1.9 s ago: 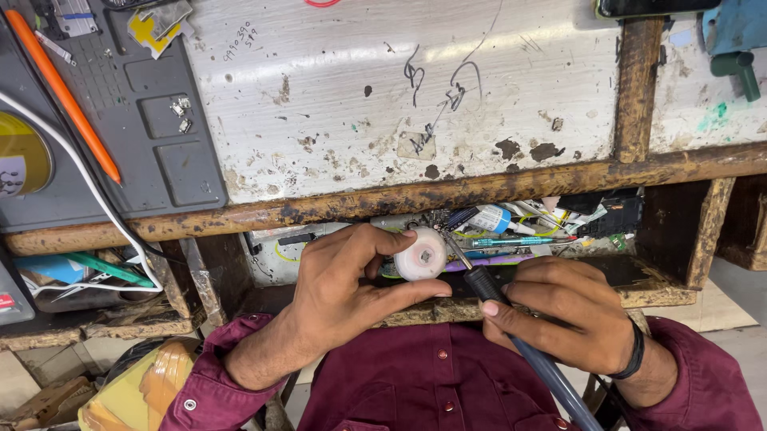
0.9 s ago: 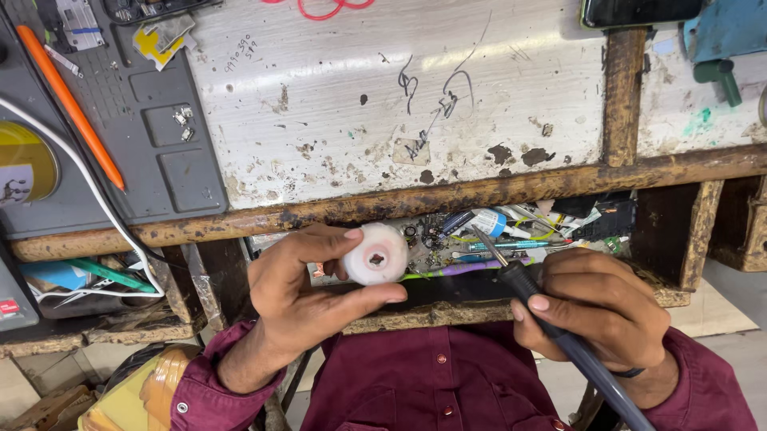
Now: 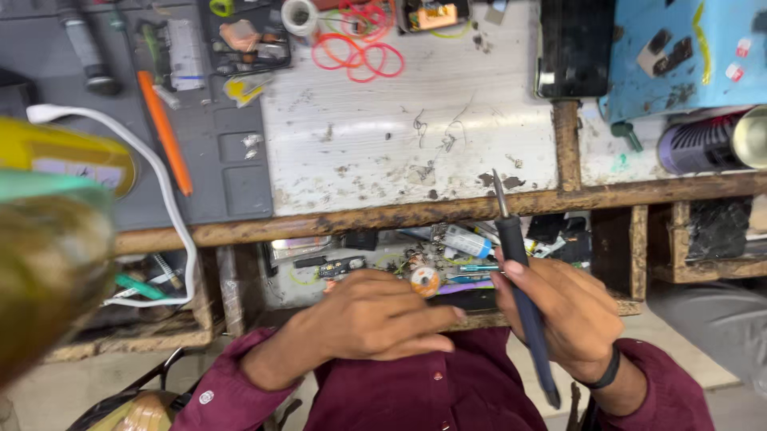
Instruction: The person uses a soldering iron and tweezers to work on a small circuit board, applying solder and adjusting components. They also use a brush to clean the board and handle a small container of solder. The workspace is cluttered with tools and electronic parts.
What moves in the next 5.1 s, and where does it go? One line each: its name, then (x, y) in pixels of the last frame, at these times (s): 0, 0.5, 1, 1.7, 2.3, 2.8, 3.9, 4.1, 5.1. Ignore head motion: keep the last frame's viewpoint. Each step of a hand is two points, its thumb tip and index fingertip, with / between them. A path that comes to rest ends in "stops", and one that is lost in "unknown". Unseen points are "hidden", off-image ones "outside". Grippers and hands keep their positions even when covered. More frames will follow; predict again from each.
soldering iron with dark handle: (525, 293) (564, 282) (566, 265) (545, 314) (548, 318) (547, 316) (546, 269) (520, 270) (546, 309)
small white solder wick spool: (424, 281) (424, 281) (440, 292) (449, 262) (446, 257) (440, 253) (453, 267) (450, 269) (438, 252)
left hand: (449, 348)/(450, 313) (392, 276)/(400, 263) (434, 301)/(431, 286) (434, 284)/(431, 276) (437, 275)/(429, 274) (438, 272)/(424, 277) (436, 289)/(434, 288) (436, 288)/(429, 291) (437, 274)/(425, 275)
right hand: (496, 274)/(514, 258) (538, 270)/(562, 244) (543, 262)/(579, 237) (506, 297)/(525, 280) (506, 303)/(521, 289) (504, 305)/(518, 292) (500, 278)/(509, 255) (467, 271)/(489, 254) (513, 300)/(528, 282)

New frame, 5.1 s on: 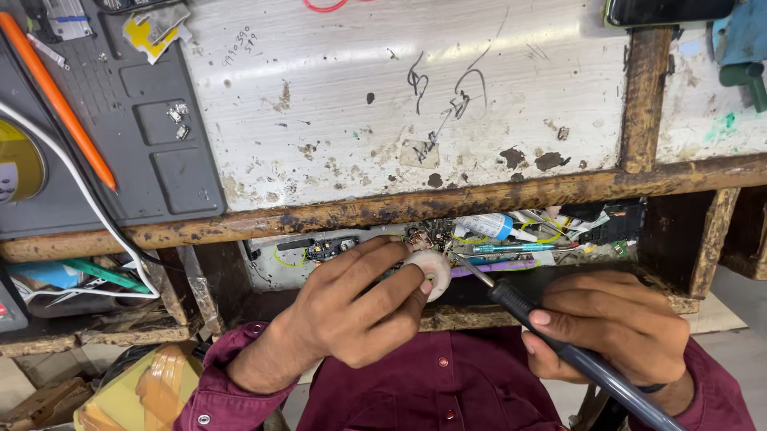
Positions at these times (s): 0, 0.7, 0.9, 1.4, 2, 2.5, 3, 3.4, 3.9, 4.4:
soldering iron with dark handle: (563, 345) (549, 345) (540, 348) (542, 346) (541, 347) (579, 349) (558, 347) (552, 348) (557, 347) (575, 350)
right hand: (522, 324)/(545, 307) (505, 318)/(518, 307) (497, 329)/(508, 318) (505, 322)/(513, 314) (497, 334)/(508, 317) (530, 323)/(548, 314) (511, 314)/(519, 317) (509, 321)/(518, 317) (510, 320)/(517, 316) (526, 317)/(540, 313)

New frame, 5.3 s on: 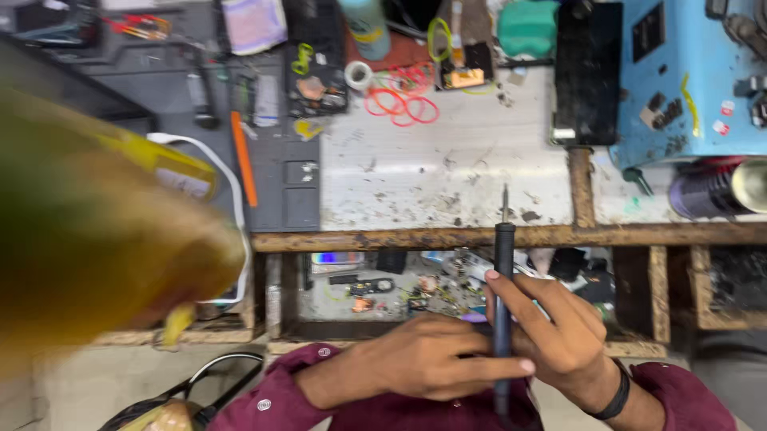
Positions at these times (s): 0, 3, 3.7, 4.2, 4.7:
metal tweezers: hidden hidden (511, 276) (519, 276) (526, 303)
right hand: (492, 299)/(496, 273) (531, 314)/(521, 310) (520, 284)/(518, 269) (514, 270)/(521, 259) (514, 278)/(534, 279)

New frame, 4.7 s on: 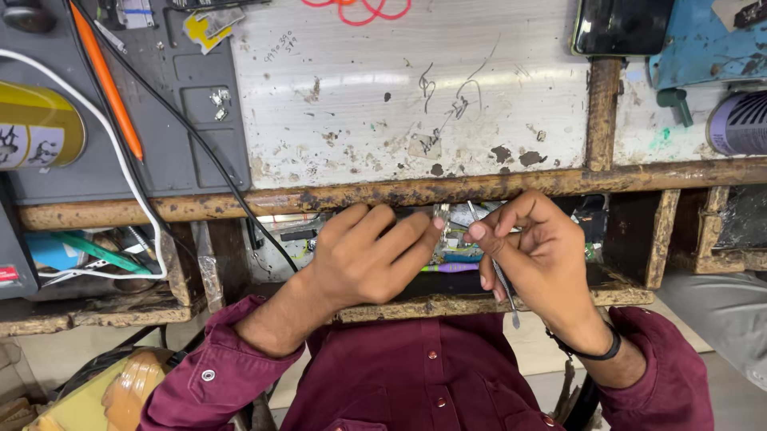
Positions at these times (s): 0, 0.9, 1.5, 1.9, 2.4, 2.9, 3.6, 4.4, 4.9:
small circuit board: (440, 215) (404, 188) (393, 182) stops
green and purple toothbrush: (453, 267) (435, 272) (437, 269) (455, 258) (465, 247) (512, 207) (570, 213) (638, 201) (656, 188)
yellow spray can: (34, 127) (34, 127) (34, 127) (34, 127) outside outside (335, 25) (377, 13) (166, 23)
left hand: (431, 230)/(426, 227) (374, 205)/(393, 181) (290, 205)/(255, 182) outside outside unknown
right hand: (481, 234)/(504, 234) (443, 275)/(445, 268) (440, 279)/(437, 262) (452, 268)/(451, 245) (460, 259)/(460, 233) (504, 217)/(512, 168) (553, 230)/(572, 90) (659, 206)/(606, 42) (670, 211)/(658, 102)

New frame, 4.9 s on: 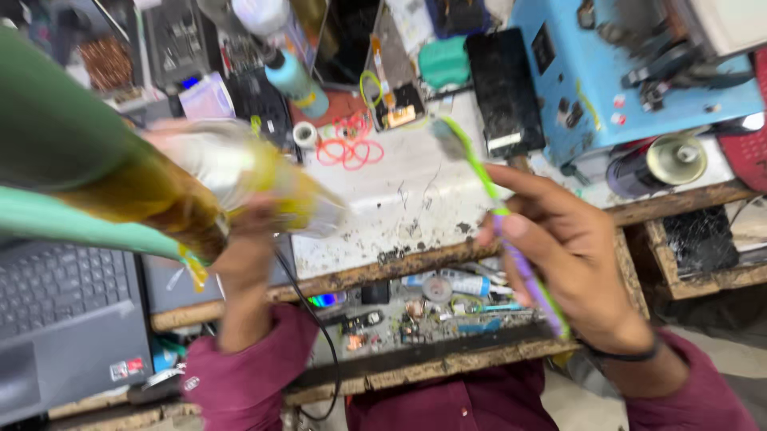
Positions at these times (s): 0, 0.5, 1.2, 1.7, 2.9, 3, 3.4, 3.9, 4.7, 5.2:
small circuit board: (393, 255) (393, 255) (400, 273) (399, 269) (401, 270) (401, 272) (404, 268) (410, 268) (409, 274) (402, 270)
green and purple toothbrush: (501, 218) (528, 268) (458, 280) (425, 278) (436, 281) (433, 292) (442, 277) (443, 273) (444, 276) (452, 282)
yellow spray can: (258, 180) (90, 292) (166, 261) stops
left hand: (264, 191)/(200, 171) (3, 308)/(5, 314) (379, 288)/(382, 263) (387, 277)/(392, 264) (386, 273)/(384, 267) (387, 274)/(384, 268) (385, 275)/(384, 267) (389, 272)/(386, 266) (390, 277)/(387, 270) (394, 279)/(385, 264)
right hand: (511, 228)/(493, 179) (514, 283)/(505, 218) (463, 297)/(452, 263) (441, 304)/(424, 272) (451, 310)/(439, 289) (450, 307)/(438, 286) (456, 306)/(438, 279) (456, 296)/(443, 273) (459, 292)/(449, 268) (461, 298)/(451, 270)

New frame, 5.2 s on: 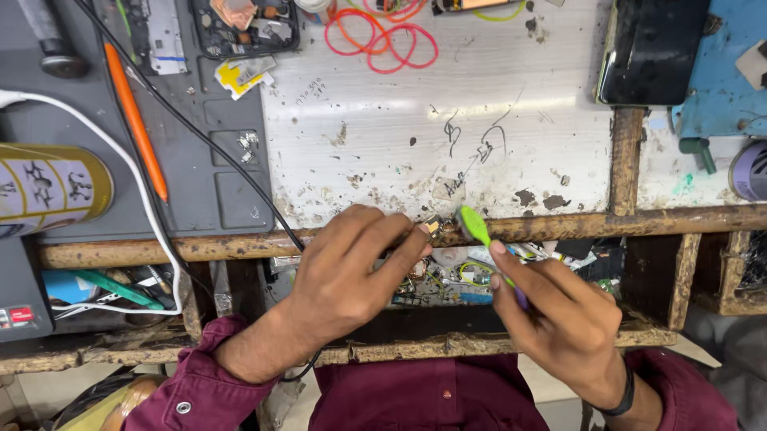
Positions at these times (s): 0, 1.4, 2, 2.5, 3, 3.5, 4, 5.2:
small circuit board: (429, 227) (423, 229) (477, 293) (487, 295) (475, 289) hidden hidden (382, 205)
green and purple toothbrush: (499, 259) (466, 293) (474, 295) stops
left hand: (427, 252)/(419, 232) (420, 245)/(412, 229) (443, 300)/(444, 275) (458, 309)/(461, 276) (459, 318)/(457, 272) (393, 389)/(427, 365) (376, 401)/(389, 384) (383, 228)/(375, 194)
right hand: (504, 278)/(504, 246) (499, 316)/(488, 288) (506, 314)/(526, 259) (498, 310)/(506, 271) (493, 305)/(505, 268) (530, 333)/(529, 276) (496, 272)/(495, 237) (447, 274)/(424, 236)

